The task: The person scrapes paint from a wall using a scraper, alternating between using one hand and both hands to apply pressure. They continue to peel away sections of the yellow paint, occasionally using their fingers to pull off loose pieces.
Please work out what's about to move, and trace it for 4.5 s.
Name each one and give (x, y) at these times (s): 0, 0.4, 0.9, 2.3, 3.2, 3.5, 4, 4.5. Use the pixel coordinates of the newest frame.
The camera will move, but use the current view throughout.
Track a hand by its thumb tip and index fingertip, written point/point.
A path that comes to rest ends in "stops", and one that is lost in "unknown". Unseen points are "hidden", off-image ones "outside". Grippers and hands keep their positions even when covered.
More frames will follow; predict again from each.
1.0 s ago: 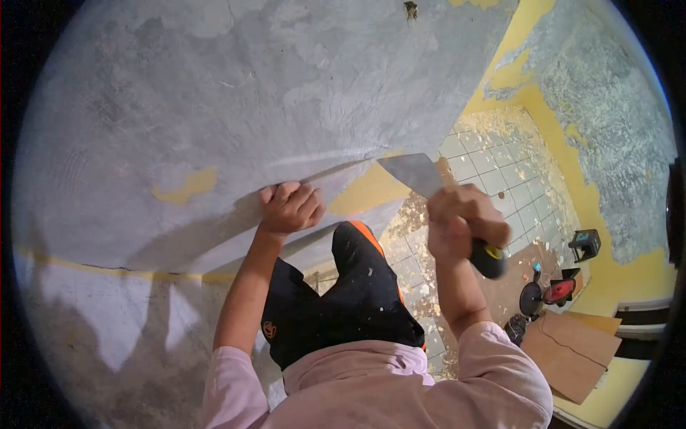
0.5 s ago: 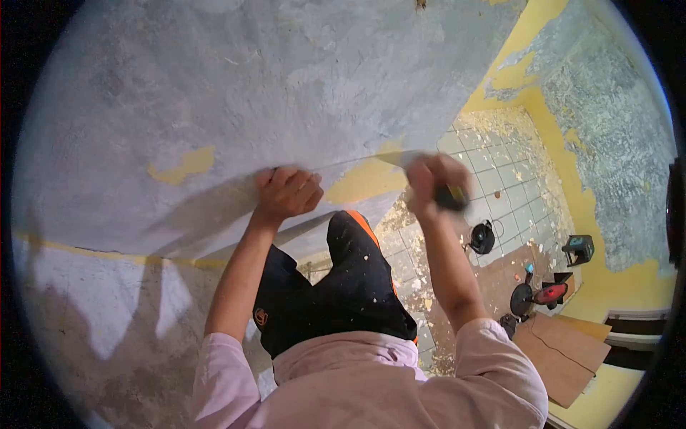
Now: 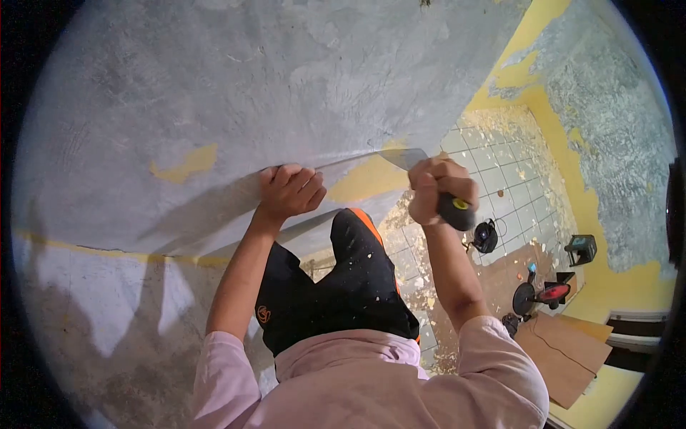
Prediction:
metal paint scraper with black and yellow handle: (431, 180) (439, 192) (403, 184) (389, 286) (327, 221) (331, 214) (306, 238) (372, 242)
left hand: (316, 180)/(314, 178) (317, 177)/(315, 177) (317, 177)/(313, 177) (377, 289)/(379, 282) (301, 279)/(302, 274) (307, 278)/(309, 273) (296, 282)/(295, 276) (294, 279)/(300, 274)
right hand: (430, 174)/(438, 192) (426, 187)/(441, 198) (399, 181)/(408, 188) (413, 292)/(405, 291) (293, 265)/(302, 260) (300, 257)/(303, 252) (289, 293)/(289, 282) (363, 241)/(372, 244)

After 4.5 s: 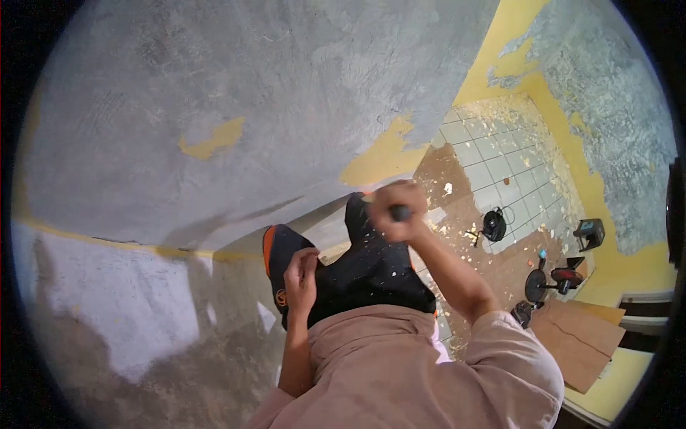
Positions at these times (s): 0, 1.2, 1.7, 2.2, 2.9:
metal paint scraper with black and yellow handle: (386, 205) (481, 125) (475, 123) (441, 130) (448, 136)
left hand: (312, 255)/(317, 251) (335, 182)/(336, 178) (337, 157)/(330, 152) (333, 156)/(325, 149) (339, 163)/(326, 145)
right hand: (378, 205)/(386, 207) (508, 126)/(500, 139) (500, 119)/(491, 132) (467, 132)/(468, 143) (465, 139)/(469, 149)

